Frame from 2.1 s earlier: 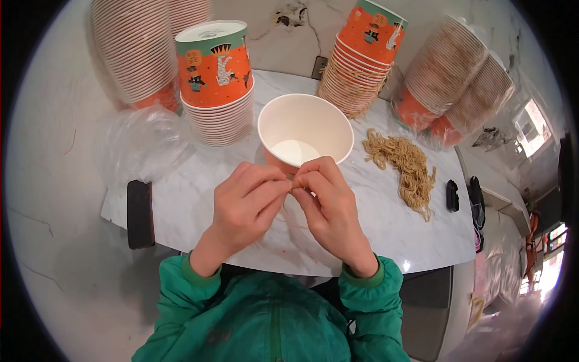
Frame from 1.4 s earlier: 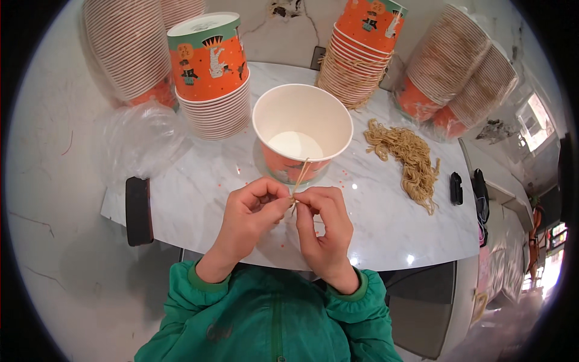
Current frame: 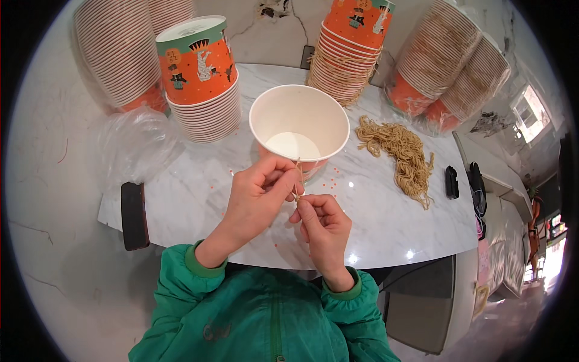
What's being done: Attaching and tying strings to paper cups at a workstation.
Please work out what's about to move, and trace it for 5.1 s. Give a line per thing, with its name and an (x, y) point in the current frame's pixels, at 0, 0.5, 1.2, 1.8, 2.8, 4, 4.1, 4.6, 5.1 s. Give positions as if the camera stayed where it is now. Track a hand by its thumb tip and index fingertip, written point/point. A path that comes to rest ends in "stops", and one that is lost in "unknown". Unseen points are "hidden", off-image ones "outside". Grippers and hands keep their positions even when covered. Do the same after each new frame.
orange Halloween paper cup: (299, 128) (299, 128) (299, 128) (299, 128) (294, 150) (307, 144) stops
piece of tan twine: (299, 186) (299, 187) (297, 188) (300, 206) (312, 131) (339, 153) stops
left hand: (295, 175)/(296, 176) (291, 171)/(293, 170) (270, 177)/(274, 167) (283, 194)/(308, 188) (257, 116)/(265, 97) (292, 232)/(292, 230) (284, 229)/(282, 226) (301, 220)/(303, 215) (297, 219)/(305, 215)
right hand: (302, 203)/(299, 200) (297, 207)/(294, 203) (298, 216)/(295, 207) (301, 239)/(294, 230) (368, 158)/(367, 157) (366, 197)/(350, 194) (349, 202)/(342, 194) (312, 230)/(314, 209) (307, 226)/(312, 217)

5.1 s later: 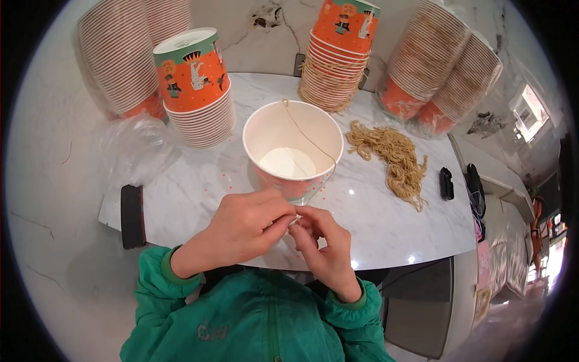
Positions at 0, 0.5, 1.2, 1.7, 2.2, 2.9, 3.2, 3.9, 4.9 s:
orange Halloween paper cup: (292, 148) (292, 148) (292, 148) (293, 148) (292, 147) (281, 137) (271, 139) (279, 145) (279, 145)
piece of tan twine: (326, 155) (325, 152) (321, 152) (322, 153) (325, 157) (305, 138) (306, 136) (305, 145) (312, 149)
left hand: (284, 219)/(291, 214) (274, 181)/(285, 168) (277, 183)/(286, 175) (293, 168)/(300, 167) (294, 180)/(295, 183) (257, 128)/(258, 126) (223, 164)/(226, 160) (256, 208)/(259, 194) (271, 208)/(269, 208)
right hand: (294, 226)/(299, 217) (311, 203)/(315, 203) (303, 191)/(309, 197) (300, 189)/(306, 195) (303, 187)/(306, 191) (305, 194)/(305, 183) (309, 186)/(311, 179) (307, 188)/(304, 183) (304, 190)/(304, 184)

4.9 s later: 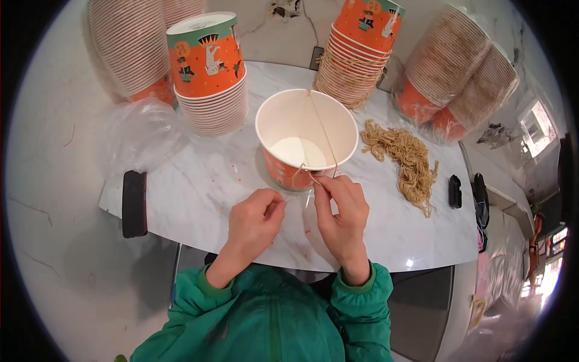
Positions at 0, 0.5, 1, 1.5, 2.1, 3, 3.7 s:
piece of tan twine: (329, 147) (332, 146) (339, 150) (333, 148) (333, 158) (340, 162) (328, 162)
left hand: (281, 205)/(279, 204) (292, 189)/(286, 184) (297, 194)/(297, 193) (310, 190)/(307, 188) (324, 194)/(330, 190) (325, 204)/(329, 198) (320, 205)/(321, 200)
right hand: (318, 189)/(319, 182) (318, 189)/(318, 181) (316, 199)/(318, 192) (325, 206)/(327, 194) (341, 220)/(343, 207) (338, 219)/(339, 209) (327, 212)/(330, 196)

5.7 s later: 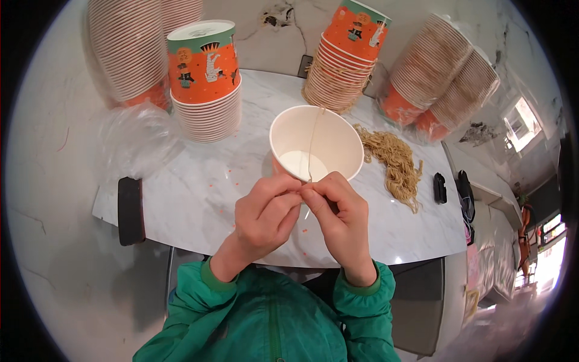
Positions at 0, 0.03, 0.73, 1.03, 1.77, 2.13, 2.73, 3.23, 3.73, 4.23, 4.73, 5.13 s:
piece of tan twine: (310, 154) (310, 155) (315, 162) (315, 162) (315, 163) (314, 172) (325, 168) (325, 171) (320, 168) (316, 166) (309, 173) (326, 144)
left hand: (296, 198)/(295, 195) (296, 198)/(296, 197) (292, 205)/(288, 191) (293, 208)/(290, 192) (296, 214)/(302, 195) (296, 213)/(303, 200) (297, 206)/(317, 200) (297, 211)/(306, 204) (287, 207)/(297, 198) (286, 195)/(291, 189) stops
right hand: (309, 194)/(307, 190) (308, 194)/(307, 191) (315, 209)/(316, 198) (314, 213)/(317, 203) (308, 215)/(311, 206) (322, 213)/(315, 207) (320, 216)/(311, 214) (316, 213)/(308, 210) (307, 207)/(301, 202) (302, 207)/(299, 205) (333, 206)/(336, 195) (306, 191)/(303, 175)

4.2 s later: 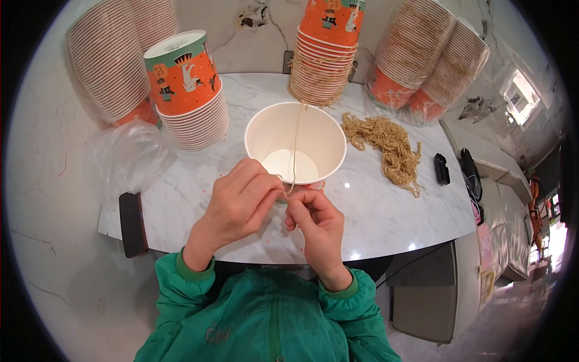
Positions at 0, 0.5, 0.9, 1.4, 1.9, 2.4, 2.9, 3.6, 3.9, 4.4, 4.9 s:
orange Halloween paper cup: (295, 148) (295, 148) (295, 148) (295, 148) (299, 145) (299, 140) (263, 114) (254, 107) (255, 98) (270, 43) outside
piece of tan twine: (295, 160) (286, 168) (301, 136) (312, 136) (346, 165) (340, 169) (251, 154) (288, 85) (288, 85) (320, 34) (341, 5)
left hand: (273, 192)/(275, 186) (266, 189)/(273, 185) (270, 190)/(272, 184) (297, 185)/(303, 175) (276, 188)/(287, 172) (259, 179)/(270, 156) (225, 180)/(215, 156) (221, 180)/(209, 155) (221, 179)/(211, 156) (225, 176)/(218, 154) (228, 176)/(223, 155)
right hand: (291, 203)/(289, 201) (322, 198)/(322, 187) (293, 186)/(286, 171) (320, 184)/(314, 168) (368, 172)/(367, 158) (346, 184)/(346, 164) (277, 161)/(286, 148) (284, 150)/(280, 139) (242, 142)/(249, 136) (302, 24)/(311, 29) outside/(357, 2)

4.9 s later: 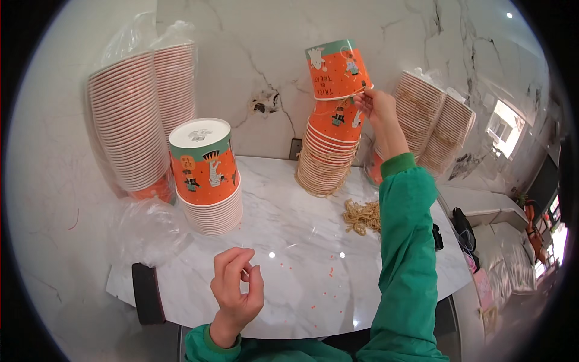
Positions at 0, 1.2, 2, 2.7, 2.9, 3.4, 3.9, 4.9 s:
orange Halloween paper cup: (337, 71) (332, 111) stops
piece of tan twine: (346, 99) (345, 141) hidden hidden hidden hidden hidden hidden
orange Halloween paper cup: (204, 162) (204, 162) (201, 163) (206, 161) (223, 104) (343, 156) (308, 186) (312, 251)
left hand: (252, 269)/(251, 253) (262, 269)/(262, 255) (270, 265)/(271, 252) (240, 248)/(225, 225) (245, 248)/(231, 226) (263, 238)/(260, 223) (300, 232)/(307, 204) (287, 233)/(291, 218)
right hand: (363, 87)/(359, 91) (353, 135)/(356, 131) (209, 152)/(202, 141) (220, 134)/(219, 128) (278, 82)/(274, 76) (382, 185)/(372, 175) (349, 214)/(333, 205) (341, 227)/(335, 220)

